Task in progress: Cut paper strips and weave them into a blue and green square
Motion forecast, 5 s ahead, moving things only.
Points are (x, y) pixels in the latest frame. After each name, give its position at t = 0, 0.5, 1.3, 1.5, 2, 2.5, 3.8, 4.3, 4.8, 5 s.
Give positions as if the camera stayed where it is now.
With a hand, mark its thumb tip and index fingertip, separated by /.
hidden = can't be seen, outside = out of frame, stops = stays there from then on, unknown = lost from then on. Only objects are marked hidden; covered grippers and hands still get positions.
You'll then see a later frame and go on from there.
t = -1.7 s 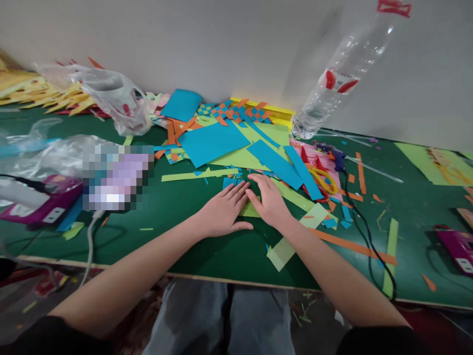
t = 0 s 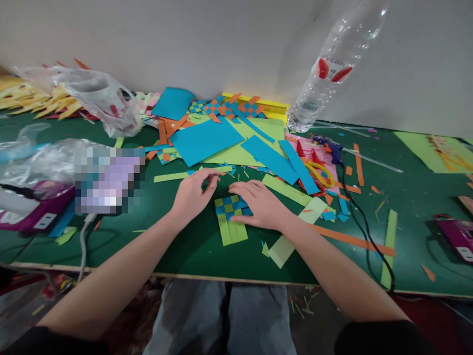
blue and green woven paper square: (231, 215) (230, 223) (245, 199) (244, 204) (243, 206) (244, 205) (247, 199) (241, 197) stops
left hand: (216, 179)/(220, 176) (215, 178)/(219, 177) (241, 199)/(244, 178) (248, 197)/(256, 180) (249, 197)/(259, 186) (251, 196)/(260, 185) (259, 203)/(261, 181) (241, 200)/(247, 186) (238, 220)/(247, 189) (237, 220)/(246, 189)
right hand: (231, 219)/(227, 194) (227, 240)/(214, 203) (245, 203)/(249, 180) (241, 229)/(249, 195) (246, 239)/(248, 206) (250, 232)/(251, 209) (288, 140)/(287, 141) (284, 140)/(282, 139) (277, 162)/(273, 156) (251, 193)/(246, 184)

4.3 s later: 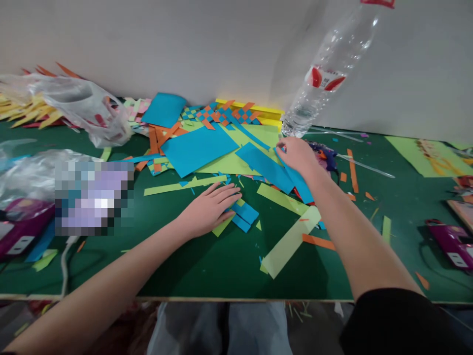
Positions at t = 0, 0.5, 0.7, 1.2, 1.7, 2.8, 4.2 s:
left hand: (236, 213)/(242, 197) (233, 234)/(242, 201) (232, 234)/(241, 200) (230, 226)/(232, 188) (229, 234)/(236, 192) (222, 226)/(234, 203) (220, 210)/(228, 196)
right hand: (279, 148)/(276, 147) (272, 172)/(268, 166) (246, 206)/(241, 195) (245, 210)/(244, 202) (247, 207)/(239, 204) (246, 217)/(240, 211) (243, 204)/(233, 197)

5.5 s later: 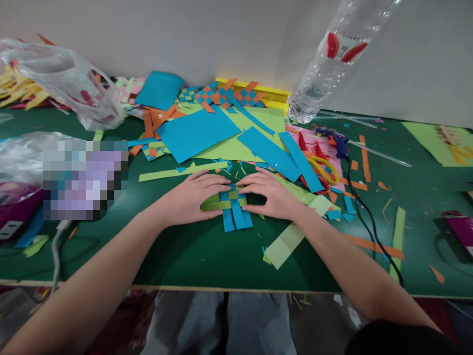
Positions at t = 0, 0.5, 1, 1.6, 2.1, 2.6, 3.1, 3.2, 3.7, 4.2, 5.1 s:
left hand: (222, 212)/(232, 191) (220, 209)/(231, 195) (218, 210)/(231, 183) (220, 210)/(232, 186) (221, 211)/(218, 189) (223, 213)/(220, 188) stops
right hand: (243, 208)/(237, 197) (242, 209)/(236, 196) (245, 208)/(238, 183) (244, 209)/(237, 186) stops

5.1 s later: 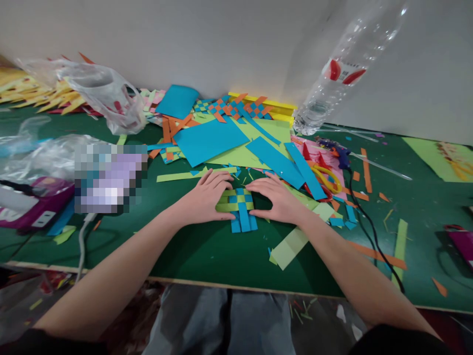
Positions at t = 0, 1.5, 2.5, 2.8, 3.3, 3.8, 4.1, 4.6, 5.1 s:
blue and green woven paper square: (239, 206) (234, 215) (235, 212) (230, 205) (224, 200) stops
dark blue hot glue gun: (340, 150) (340, 150) (340, 150) (340, 150) (345, 151) (349, 143) (363, 133) (332, 141) (299, 154)
left hand: (236, 219)/(232, 193) (244, 228)/(255, 198) (243, 230)/(251, 196) (237, 224)/(247, 190) (219, 180)/(221, 173) (216, 178)/(220, 170) (218, 180)/(222, 173) (228, 197)/(225, 190) (233, 224)/(226, 212)
right hand: (250, 214)/(244, 191) (258, 192)/(253, 184) (252, 219)/(257, 220) (296, 164)/(291, 173) (342, 155)/(351, 154) (348, 153)/(356, 154) (370, 147)/(374, 146) (323, 158)/(342, 149) (298, 171)/(315, 157)

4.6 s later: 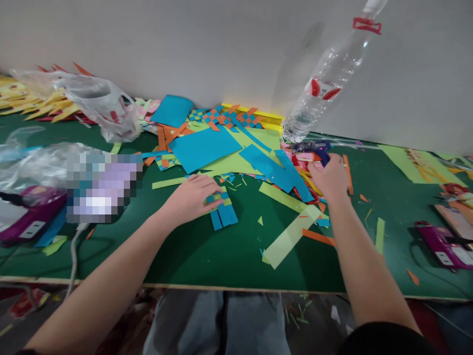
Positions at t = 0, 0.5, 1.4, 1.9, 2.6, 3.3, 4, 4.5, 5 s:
dark blue hot glue gun: (316, 149) (288, 160) (287, 163) (287, 164) (259, 180) (251, 183) (251, 183) (251, 183) (260, 177)
left hand: (223, 201)/(220, 195) (228, 228)/(221, 216) (226, 224)/(225, 210) (221, 213)/(220, 216) (213, 194)/(211, 197) stops
right hand: (309, 164)/(325, 155) (287, 176)/(302, 163) (285, 179)/(299, 166) (287, 178)/(300, 165) (265, 196)/(273, 179) (262, 199)/(264, 183) (264, 200)/(263, 184) (262, 202)/(265, 183) (265, 196)/(274, 177)

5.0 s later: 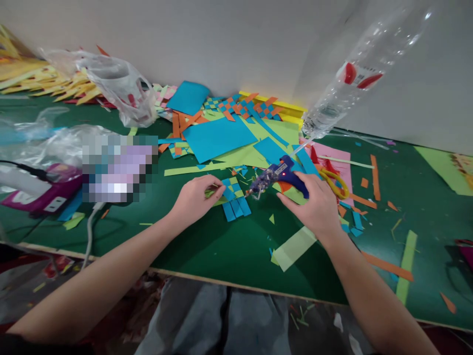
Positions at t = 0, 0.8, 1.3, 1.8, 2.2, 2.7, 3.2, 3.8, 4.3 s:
dark blue hot glue gun: (276, 173) (341, 150) (365, 147) (349, 148) stops
left hand: (224, 188)/(222, 191) (223, 187)/(222, 188) (224, 191)/(223, 190) (221, 186)/(223, 188) (227, 204)/(227, 175) (223, 205)/(225, 178) (223, 205)/(228, 180) stops
right hand: (280, 194)/(292, 173) (335, 167)/(354, 158) (355, 156)/(370, 159) (342, 156)/(360, 154) (343, 146)/(371, 118) (254, 196)/(242, 183) (247, 198)/(234, 183) stops

